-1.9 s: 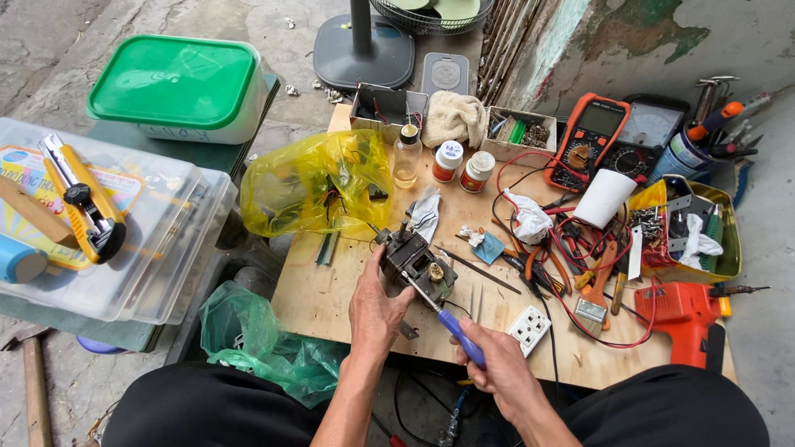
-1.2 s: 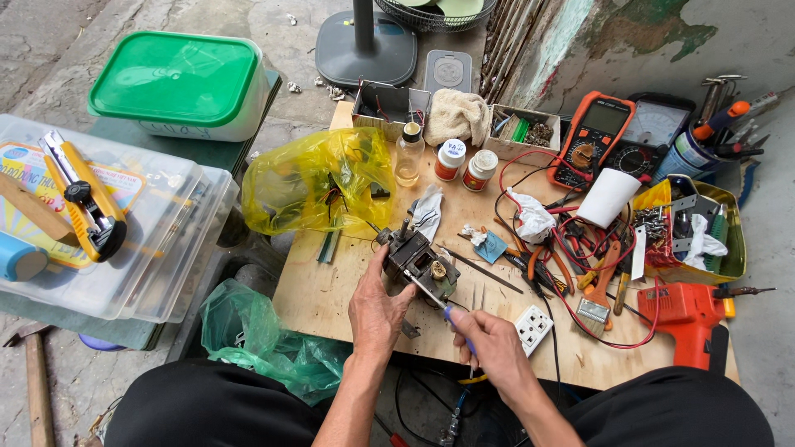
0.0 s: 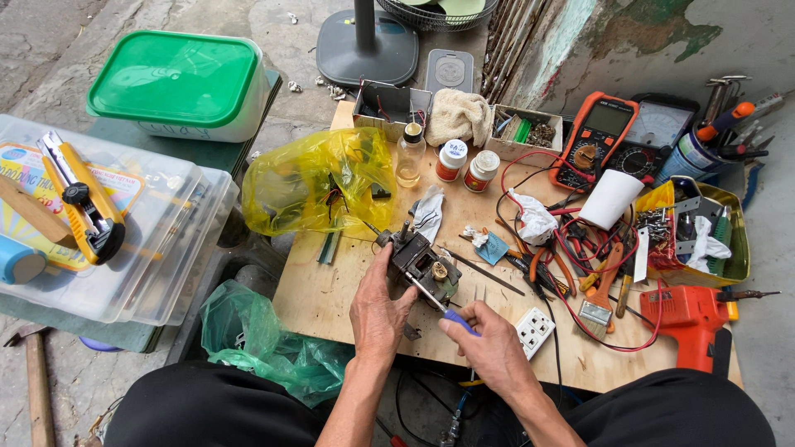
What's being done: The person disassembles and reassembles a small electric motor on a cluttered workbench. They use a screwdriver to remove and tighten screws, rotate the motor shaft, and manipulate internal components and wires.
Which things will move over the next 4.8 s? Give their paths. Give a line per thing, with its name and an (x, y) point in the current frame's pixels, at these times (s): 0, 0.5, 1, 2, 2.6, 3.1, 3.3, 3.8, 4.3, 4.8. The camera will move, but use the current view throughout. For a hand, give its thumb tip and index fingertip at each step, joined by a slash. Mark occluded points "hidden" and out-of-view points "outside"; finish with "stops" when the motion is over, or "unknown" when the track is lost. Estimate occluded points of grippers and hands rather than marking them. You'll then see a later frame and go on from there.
purple-handled screwdriver: (452, 315) (454, 313) (454, 312) (452, 321) (450, 312) (451, 318) (462, 331) (505, 297) (473, 298) (473, 298)
left hand: (413, 291)/(388, 245) (414, 291)/(390, 245) (414, 292)/(389, 247) (413, 292)/(388, 247) (412, 291)/(386, 246) (413, 294)/(385, 246) (412, 296)/(390, 247) (379, 289)/(364, 264) (401, 271)/(385, 244) (423, 228)/(418, 221)
right hand: (441, 323)/(450, 329) (445, 321)/(449, 329) (443, 319)/(463, 328) (446, 305)/(446, 322) (439, 317)/(449, 322) (444, 301)/(458, 319) (454, 313)/(460, 333) (500, 302)/(503, 301) (480, 259)/(478, 254) (463, 235)/(466, 235)

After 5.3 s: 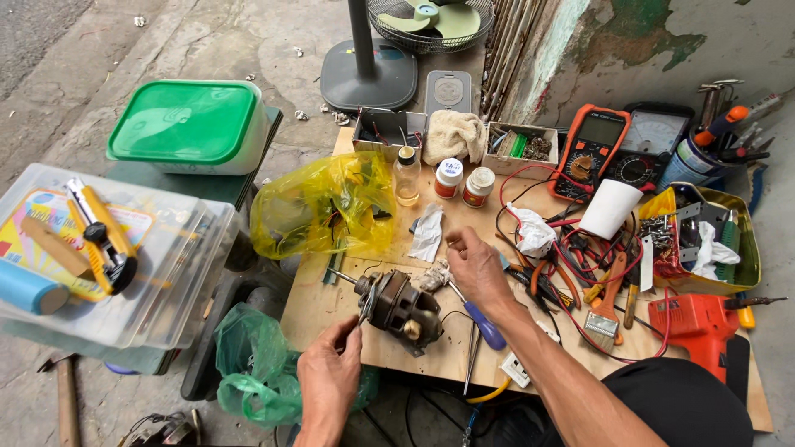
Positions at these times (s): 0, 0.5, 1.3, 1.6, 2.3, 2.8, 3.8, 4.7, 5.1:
small electric motor: (399, 308) (391, 317) (386, 316) (385, 313) (385, 315) (388, 321) (392, 321) (395, 318) (397, 316)
purple-handled screwdriver: (472, 310) (472, 310) (472, 310) (472, 310) (472, 310) (472, 310) (472, 310) (490, 305) (470, 360)
left hand: (357, 331)/(359, 320) (353, 347)/(357, 336) (369, 359)/(370, 358) (374, 361)/(375, 358) (377, 362)/(375, 361) (392, 369)/(387, 371) (397, 372)/(396, 371) (395, 359)/(341, 331) (402, 348)/(366, 323)
right hand: (453, 251)/(447, 240) (413, 325)/(407, 322) (409, 340)/(409, 354) (401, 338)/(403, 342) (403, 341)/(402, 343) (420, 336)/(408, 324) (416, 334)/(421, 332) (488, 320)/(493, 323) (488, 361)/(484, 358)

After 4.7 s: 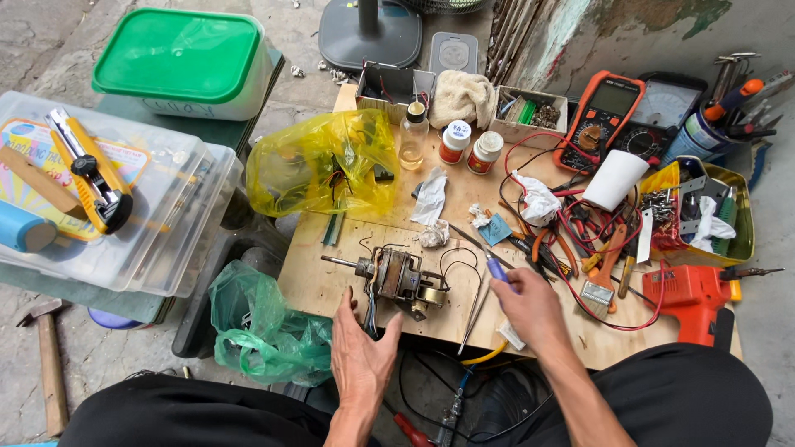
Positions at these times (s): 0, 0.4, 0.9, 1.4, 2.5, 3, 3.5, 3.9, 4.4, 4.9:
purple-handled screwdriver: (494, 267) (475, 317) (473, 315) (474, 306) (474, 301) (485, 303) (483, 309) (480, 311) (476, 316) (477, 321)
left hand: (399, 316)/(345, 288) (406, 306)/(370, 280) (406, 305)/(371, 281) (404, 305)/(373, 281) (465, 337)/(455, 327) (476, 297)/(476, 309) (468, 292)/(478, 312) (467, 305)/(466, 298) (467, 298)/(466, 312) (470, 313)/(464, 301)
right hand: (493, 280)/(496, 284) (494, 318)/(489, 316) (491, 314)/(487, 315) (493, 306)/(497, 297) (496, 295)/(493, 284) (504, 296)/(497, 283) (502, 295)/(499, 295) (504, 298)/(496, 323) (497, 318)/(496, 300) (507, 307)/(487, 319)

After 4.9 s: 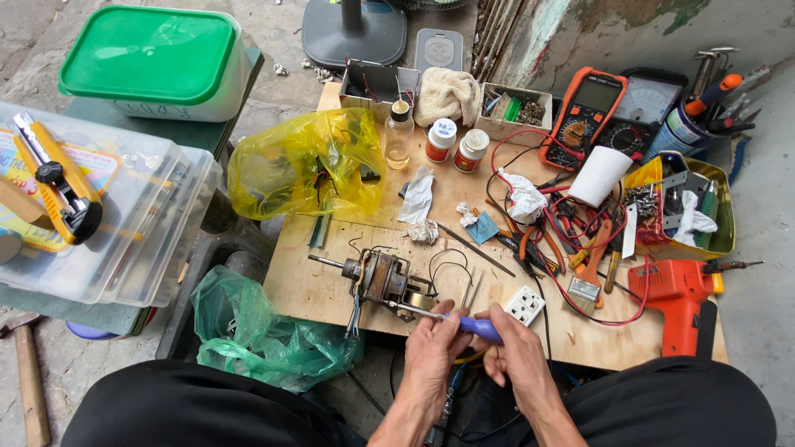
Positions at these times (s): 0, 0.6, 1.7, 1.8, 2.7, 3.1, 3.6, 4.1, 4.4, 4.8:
purple-handled screwdriver: (465, 323) (454, 322) (453, 333) (453, 333) (452, 338) (448, 338) (444, 343) (439, 346) (438, 345) (423, 348)
left hand: (458, 315)/(452, 302) (451, 317)/(447, 303) (447, 313)/(446, 317) (448, 319)/(444, 309) (447, 318)/(446, 328) (437, 322)/(438, 335) (437, 333)/(443, 325) (437, 328)/(430, 345) (431, 332)/(432, 344) (346, 324)/(329, 305)
right hand: (494, 308)/(476, 320) (489, 311)/(469, 324) (470, 340)/(468, 323) (479, 329)/(464, 332) (466, 349)/(465, 327) (461, 349)/(457, 338) (471, 335)/(454, 355) (450, 361)/(450, 348) (455, 352)/(443, 354) (436, 355)/(433, 365)

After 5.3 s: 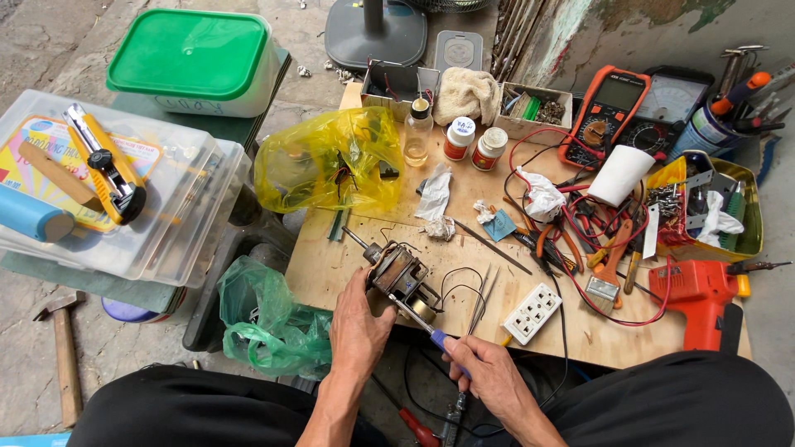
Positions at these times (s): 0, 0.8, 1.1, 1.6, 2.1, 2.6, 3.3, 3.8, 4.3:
purple-handled screwdriver: (439, 337) (441, 328) (444, 332) (441, 340) (458, 340) (452, 298) (446, 309) (477, 294) (441, 226)
left hand: (389, 310)/(368, 268) (413, 316)/(368, 268) (418, 312)/(370, 268) (413, 320)/(372, 270) (410, 316)/(371, 274) (330, 250)/(331, 247) (351, 237)/(345, 250) (347, 240)/(351, 238) (405, 237)/(347, 252)
right hand: (446, 339)/(444, 364) (435, 331)/(436, 344) (432, 334)/(445, 324) (434, 328)/(433, 349) (450, 328)/(450, 354) (442, 307)/(449, 314) (432, 315)/(448, 321) (458, 295)/(461, 305) (434, 233)/(438, 215)

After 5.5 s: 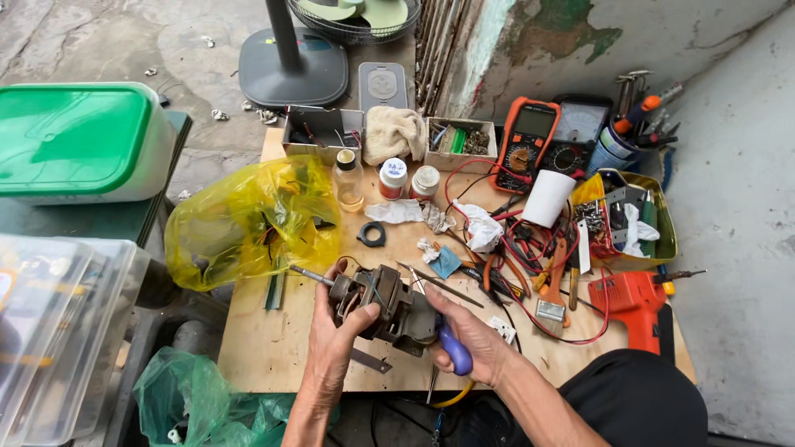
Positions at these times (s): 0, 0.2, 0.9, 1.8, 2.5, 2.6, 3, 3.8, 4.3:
small electric motor: (383, 305) (384, 301) (378, 304) (371, 298) stops
purple-handled screwdriver: (445, 333) (446, 317) (466, 325) (511, 257) (457, 275) (448, 316) (440, 367) (430, 394) (440, 399)
left hand: (369, 306)/(342, 262) (371, 298)/(335, 258) (389, 315)/(330, 281) (384, 313)/(326, 278) (348, 321)/(354, 302) (383, 313)/(410, 319) (406, 342)/(403, 335) (358, 339)/(353, 324) (377, 337)/(371, 316)
right hand: (424, 293)/(422, 310) (416, 309)/(418, 295) (456, 335)/(428, 298) (501, 263)/(505, 239) (433, 277)/(435, 283) (418, 319)/(422, 315) (420, 367)/(419, 357) (414, 401)/(400, 368) (423, 401)/(405, 368)

